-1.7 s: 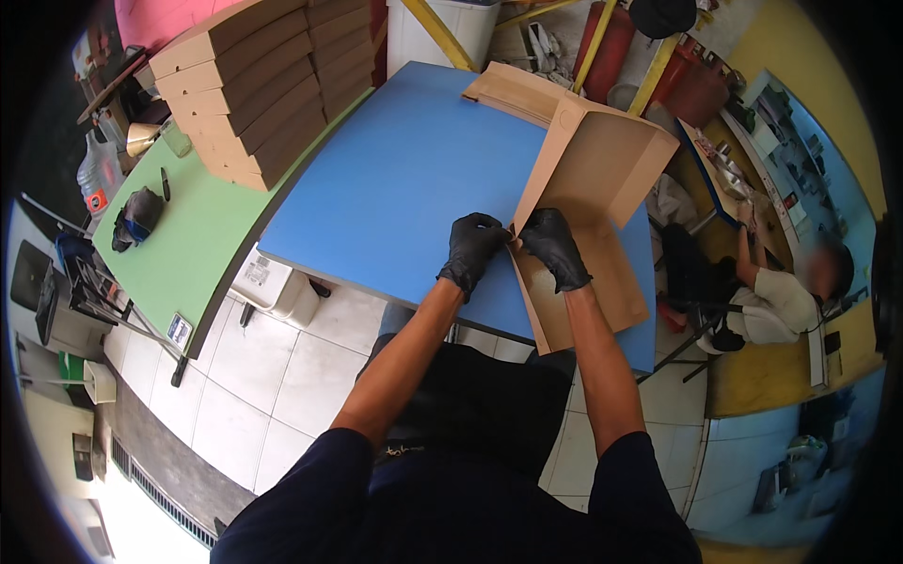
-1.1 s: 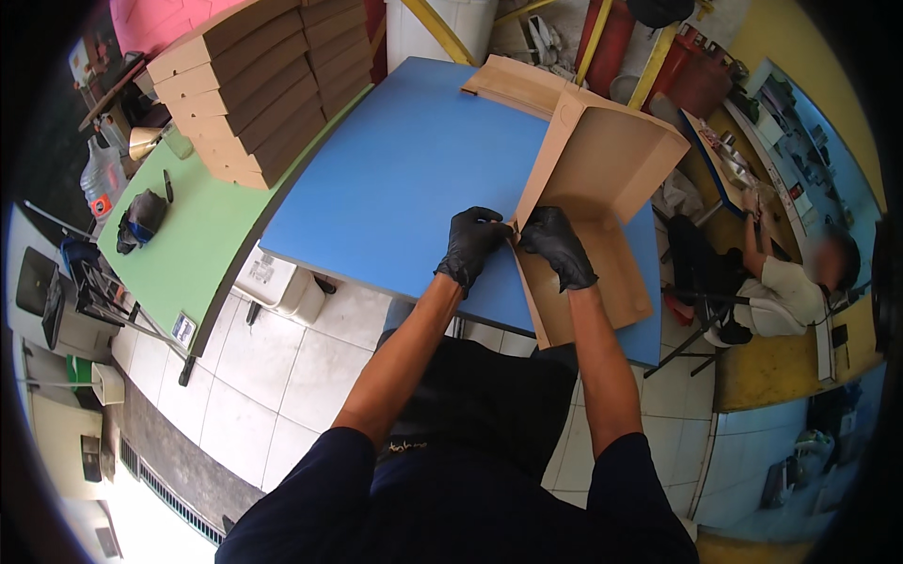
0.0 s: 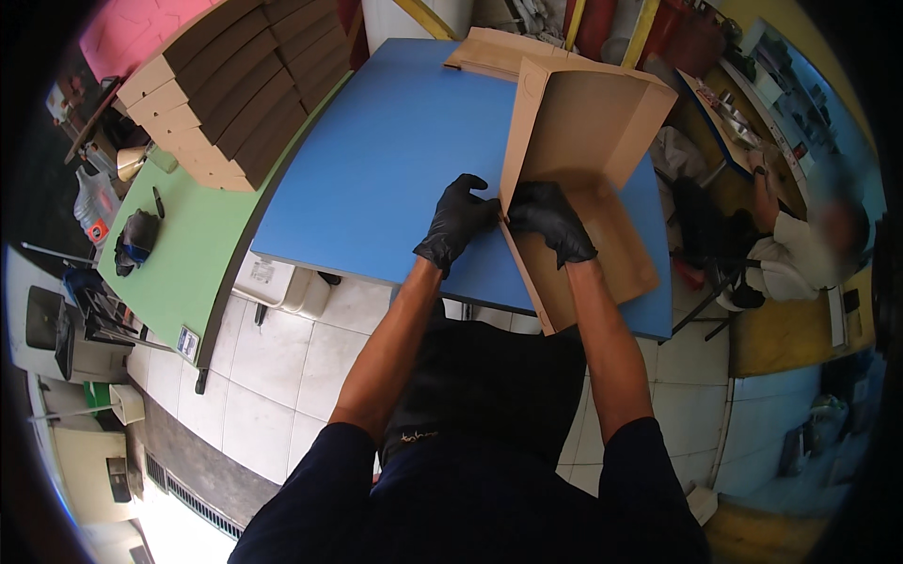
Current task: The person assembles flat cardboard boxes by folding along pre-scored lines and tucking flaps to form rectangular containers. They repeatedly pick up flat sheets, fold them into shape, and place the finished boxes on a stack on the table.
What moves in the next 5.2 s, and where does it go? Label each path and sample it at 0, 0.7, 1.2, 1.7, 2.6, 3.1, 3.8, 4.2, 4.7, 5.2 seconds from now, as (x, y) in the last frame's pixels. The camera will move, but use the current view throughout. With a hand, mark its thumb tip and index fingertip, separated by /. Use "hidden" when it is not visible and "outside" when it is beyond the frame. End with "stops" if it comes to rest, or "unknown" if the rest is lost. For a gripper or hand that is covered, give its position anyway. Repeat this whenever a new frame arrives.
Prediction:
brown cardboard box: (578, 190) (561, 198) (535, 209) (534, 229) (535, 221) (533, 222) (211, 257) (205, 238) (203, 230) (203, 230)
left hand: (494, 206)/(484, 188) (498, 204)/(481, 160) (446, 177)/(457, 152) (454, 290)/(446, 242) (460, 269)/(458, 249) (467, 264)/(470, 235) (177, 318)/(153, 320) (169, 268)/(164, 273) (180, 270)/(171, 264) (354, 237)/(352, 236)
right hand: (508, 209)/(504, 205) (571, 195)/(574, 207) (618, 194)/(620, 180) (589, 307)/(605, 244) (568, 294)/(581, 252) (564, 299)/(563, 262) (460, 346)/(468, 304) (569, 312)/(576, 274) (602, 266)/(615, 230) (604, 116)/(606, 105)

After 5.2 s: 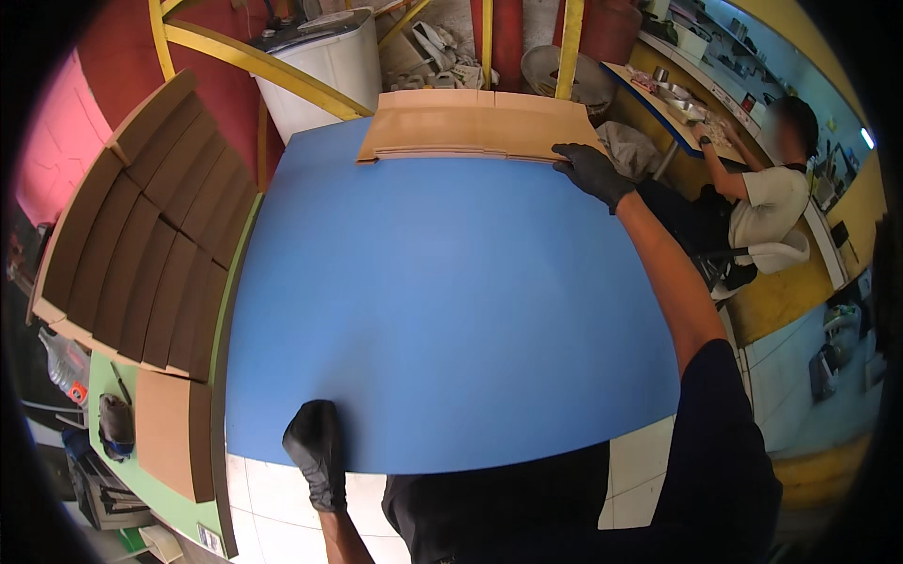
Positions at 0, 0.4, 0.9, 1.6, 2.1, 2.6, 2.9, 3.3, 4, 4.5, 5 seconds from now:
brown cardboard box blank: (483, 124) (475, 124) (478, 127) (526, 171) (535, 419) (595, 361) (585, 398) (572, 392) (527, 421) (512, 399) (503, 386)
left hand: (325, 409)/(323, 407) (324, 423)/(324, 421) (324, 422)/(323, 422) (327, 408)/(325, 406) (311, 394)/(309, 388) (521, 351)/(442, 229) (584, 282)/(619, 163) (527, 340)/(566, 334) (662, 443)/(602, 385) (511, 387)/(412, 344) (363, 362)/(301, 310)
right hand: (557, 165)/(555, 150) (559, 162)/(557, 157) (563, 149)/(558, 145) (624, 248)/(607, 236) (681, 344)/(686, 320) (752, 209)/(751, 180) (738, 298)/(763, 279) (695, 320)/(690, 263) (733, 400)/(737, 329) (710, 363)/(707, 294) (725, 353)/(723, 285)

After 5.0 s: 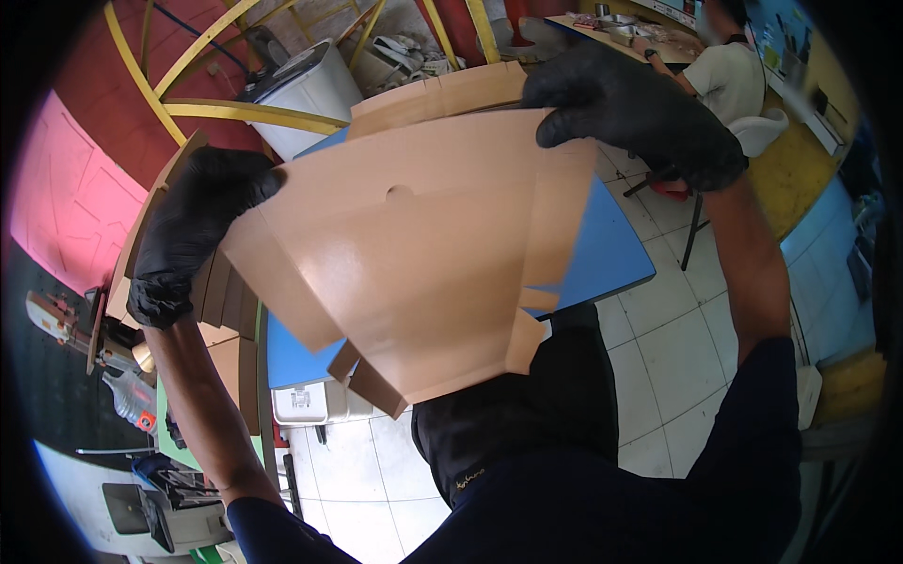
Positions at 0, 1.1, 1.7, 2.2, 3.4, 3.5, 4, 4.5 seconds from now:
brown cardboard box blank: (430, 254) (438, 226) (435, 225) (438, 226) (422, 220) (427, 220) (429, 208) (454, 224)
left hand: (282, 182)/(271, 186) (276, 165)/(283, 181) (260, 175)/(276, 181) (286, 177)/(309, 168) (315, 223)/(331, 223) (320, 227)/(334, 224) (350, 232)/(353, 235) (367, 249)/(368, 237)
right hand: (540, 148)/(519, 108) (596, 92)/(580, 53) (519, 88)/(500, 44) (538, 87)/(510, 63) (518, 168)/(495, 159) (516, 174)/(496, 164) (528, 176)/(520, 166) (549, 153)/(532, 144)

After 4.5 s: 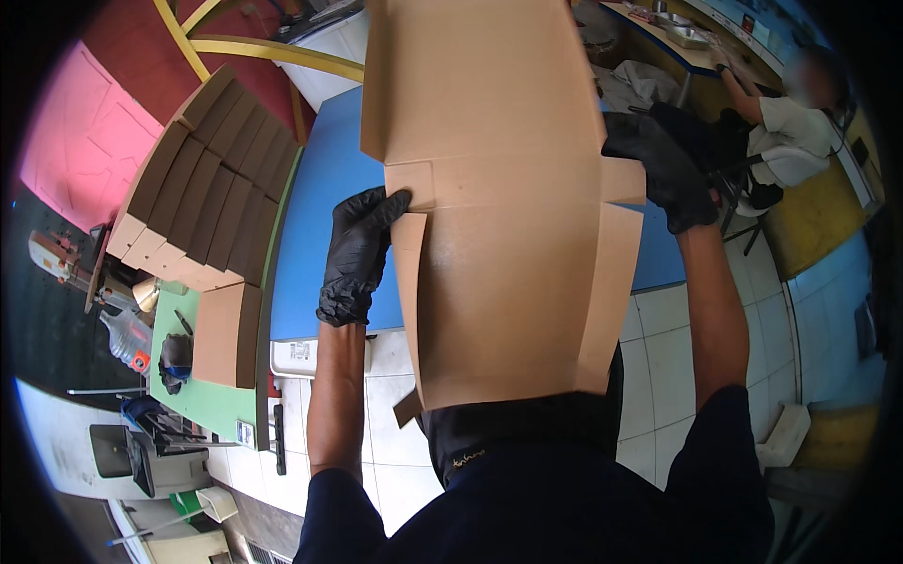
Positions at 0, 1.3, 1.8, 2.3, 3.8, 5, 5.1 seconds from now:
brown cardboard box blank: (501, 190) (515, 296) (513, 308) (502, 301) (515, 281) (503, 275) (498, 270)
left hand: (401, 203)/(403, 190) (436, 301)/(445, 302) (442, 334)/(453, 338) (439, 355)/(445, 373) (431, 354)/(446, 360) (460, 375)/(469, 400) (464, 376)/(470, 397)
right hand: (611, 136)/(593, 122) (605, 264)/(588, 262) (590, 300)/(577, 307) (586, 322)/(573, 328) (603, 329)/(594, 312) (602, 345)/(595, 344) (600, 345)/(593, 341)

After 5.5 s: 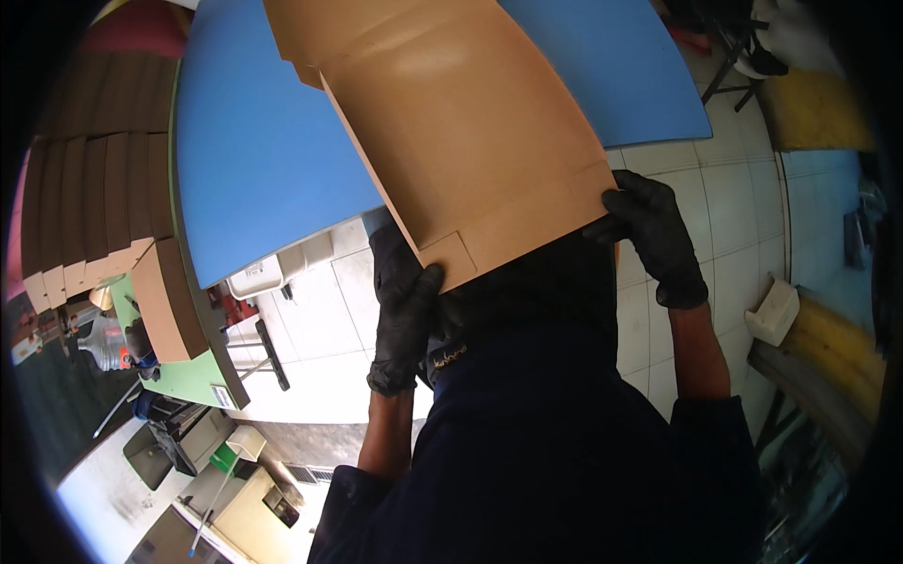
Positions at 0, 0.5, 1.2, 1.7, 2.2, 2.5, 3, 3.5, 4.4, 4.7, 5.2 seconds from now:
brown cardboard box blank: (444, 99) (444, 86) (468, 88) (448, 60) (462, 79) outside outside outside (500, 61) (451, 120) (412, 116)
left hand: (436, 267)/(430, 245) (501, 266)/(493, 239) (467, 261)/(474, 244) (489, 169)/(485, 121) (621, 18)/outside unknown
right hand: (611, 195)/(595, 180) (627, 233)/(623, 235) (751, 352)/(739, 359) (622, 234)/(621, 213) (643, 185)/(650, 147) (743, 94)/(740, 43) unknown

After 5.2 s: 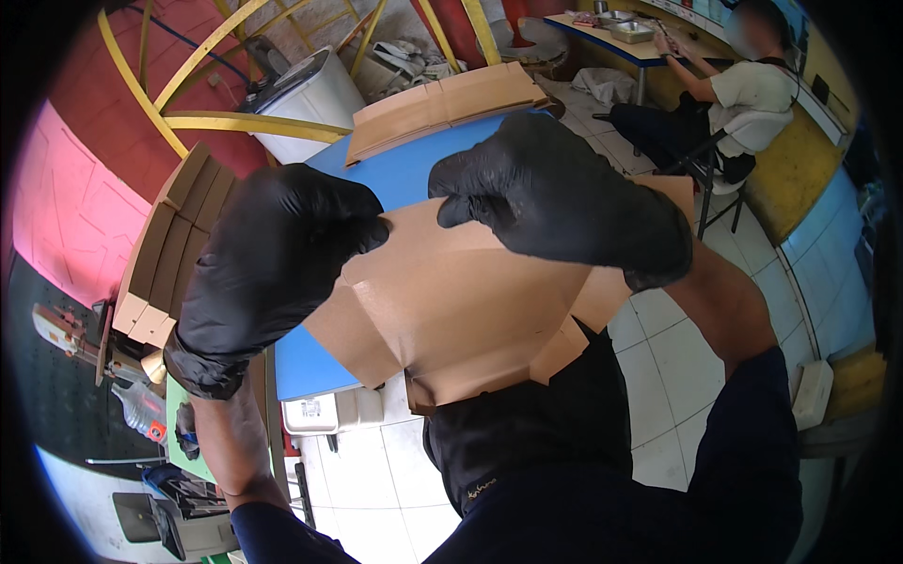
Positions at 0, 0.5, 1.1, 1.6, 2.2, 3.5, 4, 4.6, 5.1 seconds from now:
brown cardboard box blank: (459, 296) (439, 290) (416, 257) (445, 276) (467, 281) (489, 263) (488, 264) (481, 274) (477, 272)
left hand: (371, 232)/(363, 221) (312, 224)/(300, 215) (234, 207)/(228, 190) (279, 330)/(278, 327) (530, 325)/(537, 313) (591, 271)/(585, 267) (589, 270)/(587, 270) (588, 278)/(579, 282) (586, 278)/(591, 280)
right hand: (450, 213)/(445, 192) (473, 190)/(463, 167) (539, 116)/(514, 69) (602, 307)/(588, 246) (612, 300)/(608, 290) (600, 301)/(608, 288) (590, 294)/(603, 282) (604, 303)/(604, 287) (606, 311)/(605, 293)

